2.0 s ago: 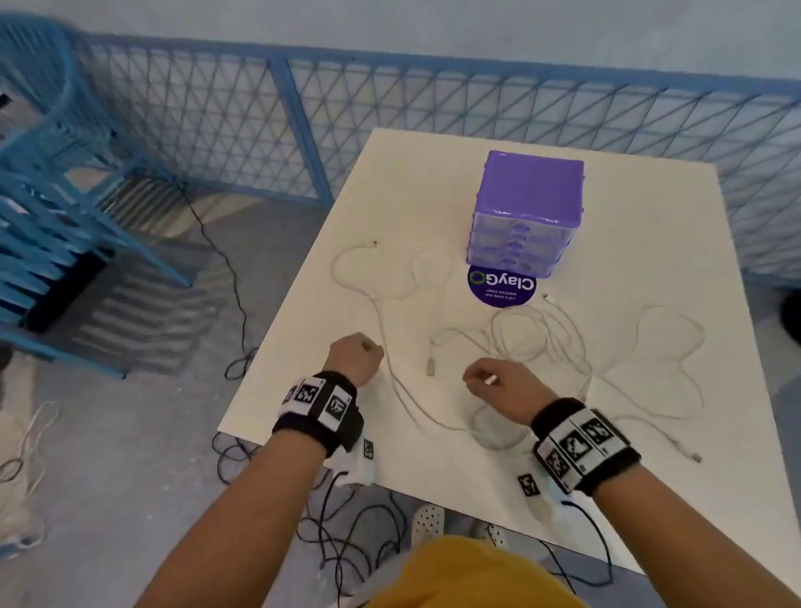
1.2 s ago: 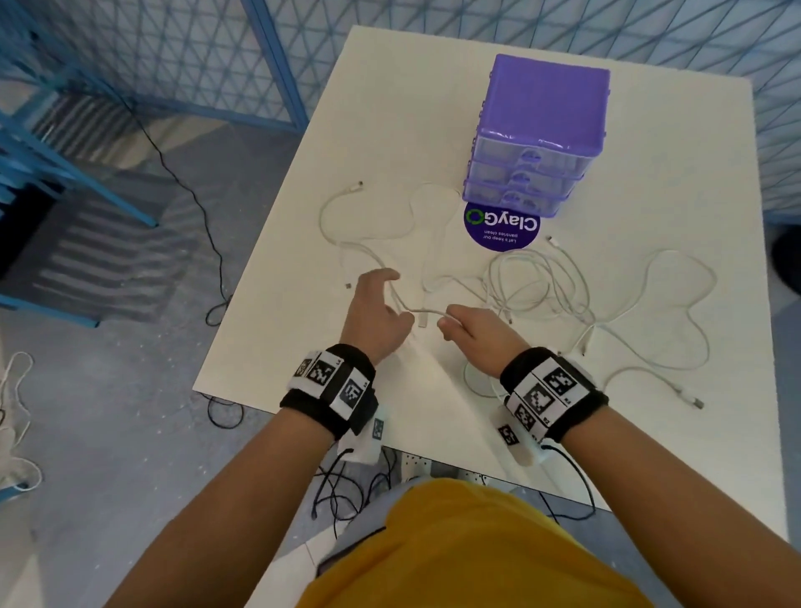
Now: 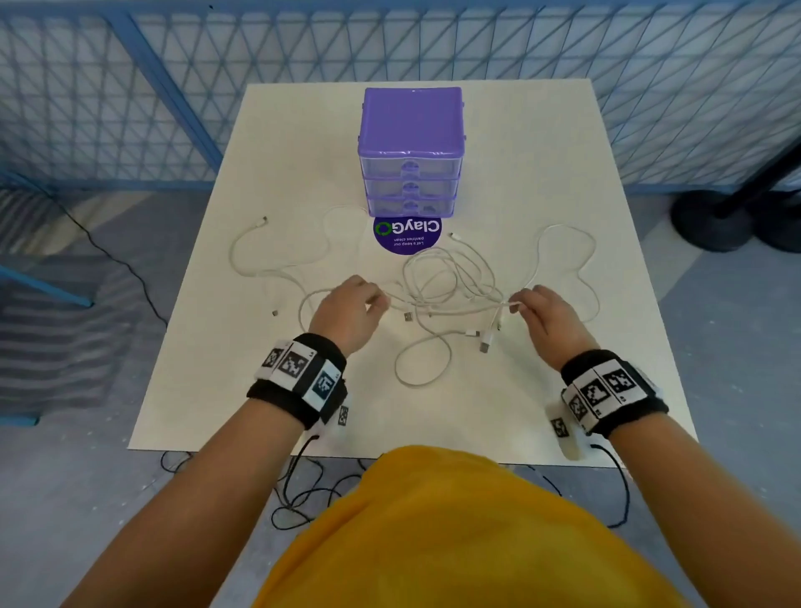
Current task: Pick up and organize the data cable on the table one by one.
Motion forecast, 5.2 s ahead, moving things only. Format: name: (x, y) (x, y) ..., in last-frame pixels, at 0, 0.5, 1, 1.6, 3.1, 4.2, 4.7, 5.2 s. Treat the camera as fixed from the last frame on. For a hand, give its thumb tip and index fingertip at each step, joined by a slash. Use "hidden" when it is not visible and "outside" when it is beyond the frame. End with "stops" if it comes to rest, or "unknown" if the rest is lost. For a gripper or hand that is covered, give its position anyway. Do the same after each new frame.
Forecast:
bunch of white USB data cables: (432, 305) (439, 296) (441, 299) (435, 300) (435, 314) (383, 326) (356, 332) (350, 325)
left hand: (383, 296)/(383, 299) (426, 277)/(427, 314) (412, 327)/(418, 283) (430, 303)/(443, 301) (441, 272)/(465, 283) (346, 281)/(367, 286) (329, 293)/(345, 289) (328, 296)/(341, 290)
right hand: (521, 303)/(510, 313) (480, 300)/(469, 291) (482, 329)/(463, 325) (504, 340)/(477, 334) (453, 296)/(438, 278) (393, 363)/(394, 380) (409, 317)/(392, 310) (408, 302)/(404, 302)

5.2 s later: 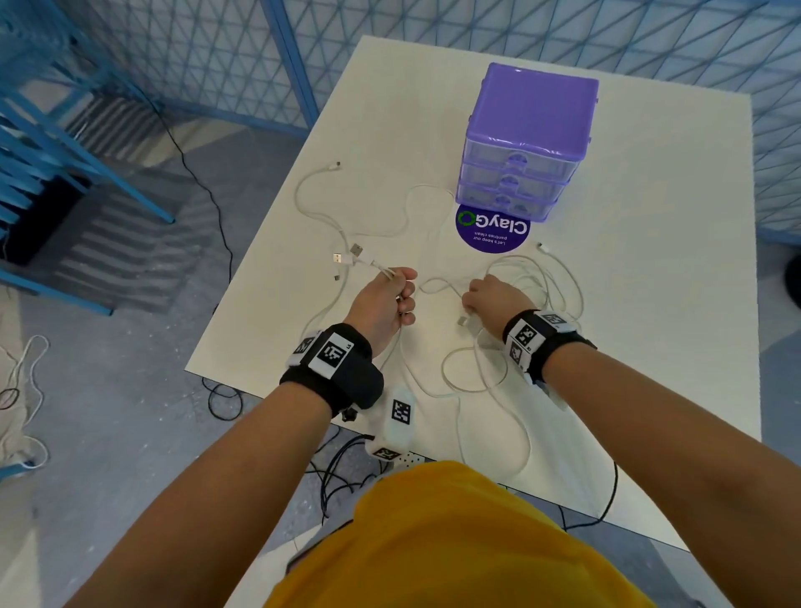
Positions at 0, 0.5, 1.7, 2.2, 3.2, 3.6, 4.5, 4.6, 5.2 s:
bunch of white USB data cables: (413, 313) (434, 311) (394, 316) (391, 306) (470, 318) (469, 312) (462, 345) stops
left hand: (400, 279)/(415, 278) (431, 268)/(450, 259) (363, 264)/(382, 268) (382, 261)/(396, 260) (488, 269)/(507, 291) (460, 230)/(480, 257) (440, 264)/(458, 280) (431, 261)/(449, 275) (436, 267)/(453, 279)
right hand: (476, 303)/(470, 302) (444, 259)/(445, 277) (449, 325)/(412, 316) (441, 313)/(435, 309) (487, 263)/(502, 257) (451, 350)/(447, 340) (490, 334)/(479, 325) (557, 340)/(541, 329) (579, 373)/(569, 367)

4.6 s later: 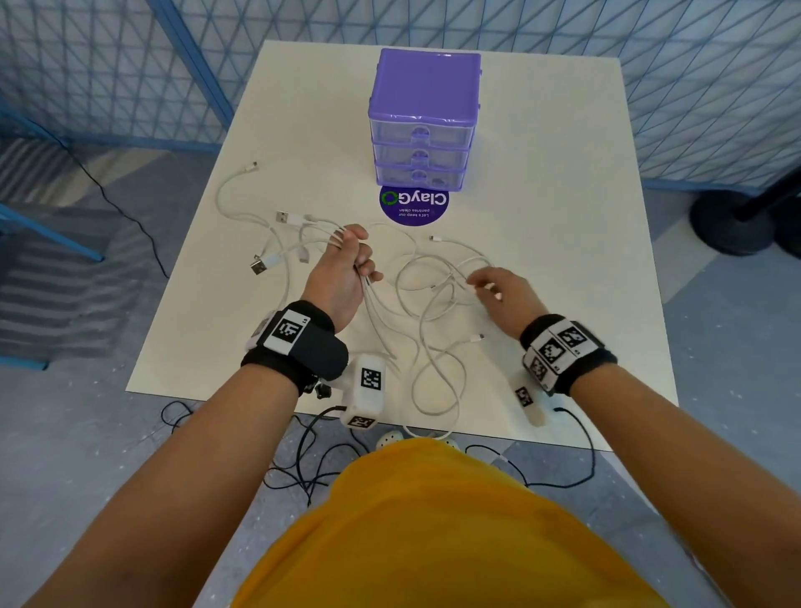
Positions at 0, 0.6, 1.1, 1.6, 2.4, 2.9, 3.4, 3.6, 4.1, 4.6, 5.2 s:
bunch of white USB data cables: (390, 307) (394, 304) (395, 304) (377, 293) (407, 294) (413, 275) (405, 274) (405, 282) (403, 286) (402, 285) (409, 277)
left hand: (348, 231)/(365, 240) (355, 237)/(370, 243) (355, 234)/(374, 242) (273, 199)/(293, 203) (338, 214)/(358, 220) (420, 235)/(424, 247) (341, 215)/(363, 231) (349, 219)/(370, 234) (331, 226)/(354, 237) (331, 223)/(355, 233) (377, 244)/(367, 274)
right hand: (481, 289)/(466, 282) (510, 318)/(502, 316) (442, 318)/(425, 281) (510, 269)/(505, 270) (553, 185)/(533, 189) (503, 192)/(487, 197) (512, 261)/(504, 268) (491, 250)/(482, 244) (504, 307)/(492, 291) (506, 281)/(511, 284) (517, 185)/(498, 196)

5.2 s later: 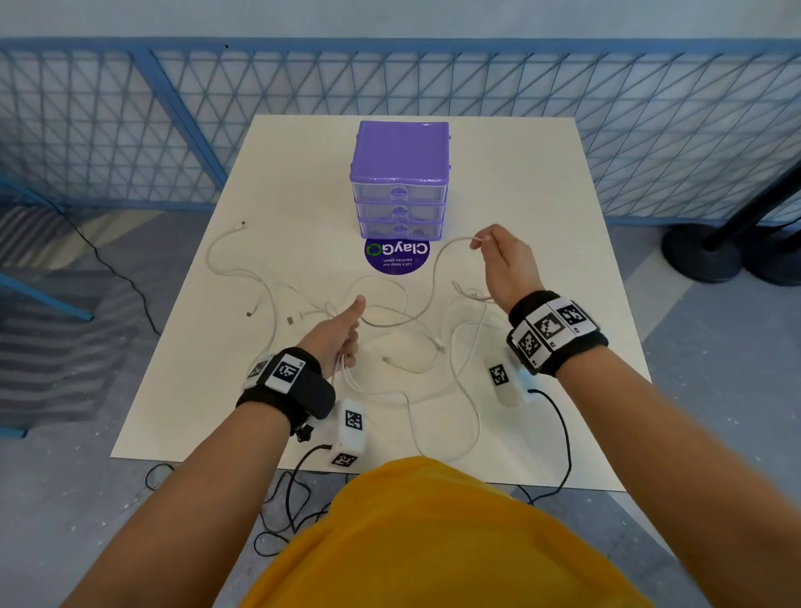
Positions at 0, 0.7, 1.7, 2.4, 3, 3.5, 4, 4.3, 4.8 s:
left hand: (362, 296)/(354, 324) (400, 284)/(395, 307) (350, 276)/(365, 280) (383, 270)/(386, 285) (366, 274)/(380, 289) (397, 297)/(396, 261) (404, 295)/(412, 310) (389, 288)/(396, 302) (406, 298)/(408, 291)
right hand: (488, 237)/(472, 247) (420, 293)/(418, 297) (544, 226)/(532, 232) (464, 271)/(455, 283) (491, 264)/(484, 264) (485, 224)/(479, 224) (495, 274)/(490, 272) (511, 321)/(505, 323) (424, 301)/(420, 294)

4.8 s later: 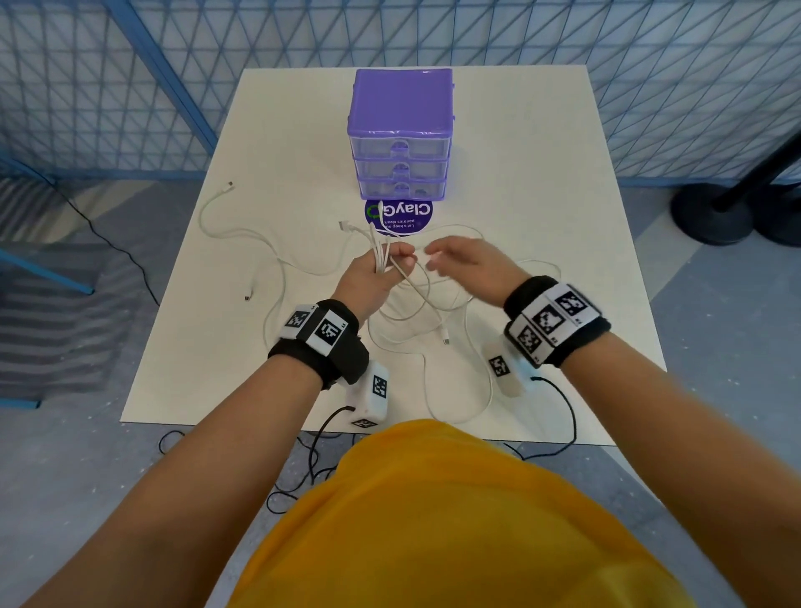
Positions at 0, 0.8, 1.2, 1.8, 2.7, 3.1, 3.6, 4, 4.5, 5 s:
bunch of white USB data cables: (403, 282) (399, 279) (387, 279) (393, 278) (391, 275) (400, 258) (406, 254) (406, 255) (389, 267) (391, 282)
left hand: (409, 257)/(411, 250) (398, 252)/(398, 265) (365, 245)/(368, 256) (386, 249)/(391, 255) (377, 247)/(381, 247) (416, 263)/(428, 268) (410, 239)/(421, 262) (416, 252)/(428, 257) (404, 264)/(411, 254) (403, 308)/(409, 303)
right hand: (428, 258)/(423, 253) (494, 199)/(481, 207) (578, 183)/(563, 178) (431, 277)/(424, 233) (452, 273)/(443, 259) (416, 199)/(395, 213) (435, 203)/(418, 215) (425, 206)/(408, 219) (390, 242)/(384, 261) (369, 275)/(359, 286)

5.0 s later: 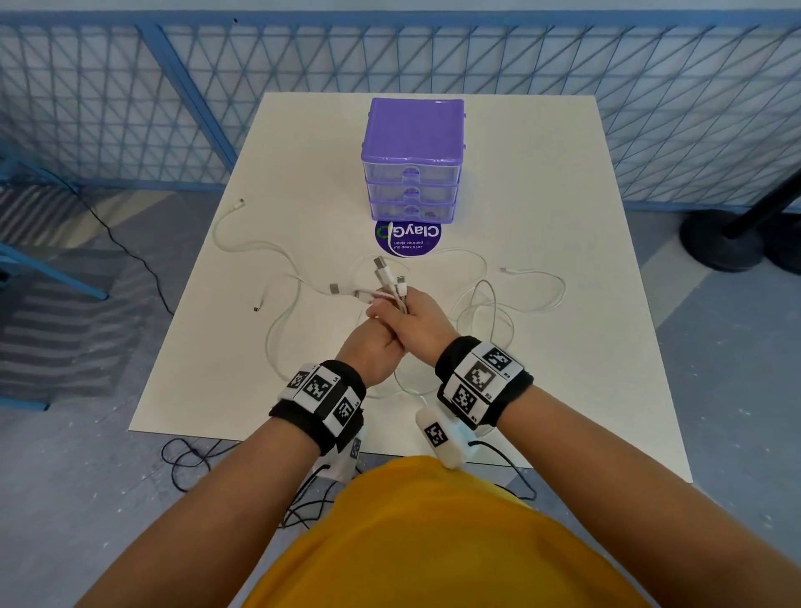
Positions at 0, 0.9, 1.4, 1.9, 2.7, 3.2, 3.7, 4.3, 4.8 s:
bunch of white USB data cables: (398, 305) (400, 295) (394, 295) (385, 299) (378, 314) (391, 305) (381, 293) (385, 285) (374, 287)
left hand: (409, 330)/(415, 325) (379, 251)/(394, 248) (387, 237)/(376, 227) (379, 260)/(407, 262) (361, 244)/(374, 261) (402, 266)/(403, 286) (363, 237)/(354, 249) (369, 210)/(367, 242) (351, 225)/(357, 253)
right hand: (377, 297)/(367, 308) (406, 256)/(402, 265) (393, 263)/(380, 235) (382, 291)/(373, 281) (450, 327)/(444, 334) (482, 251)/(471, 260) (508, 249)/(505, 259) (488, 242)/(483, 258) (540, 192)/(526, 202)

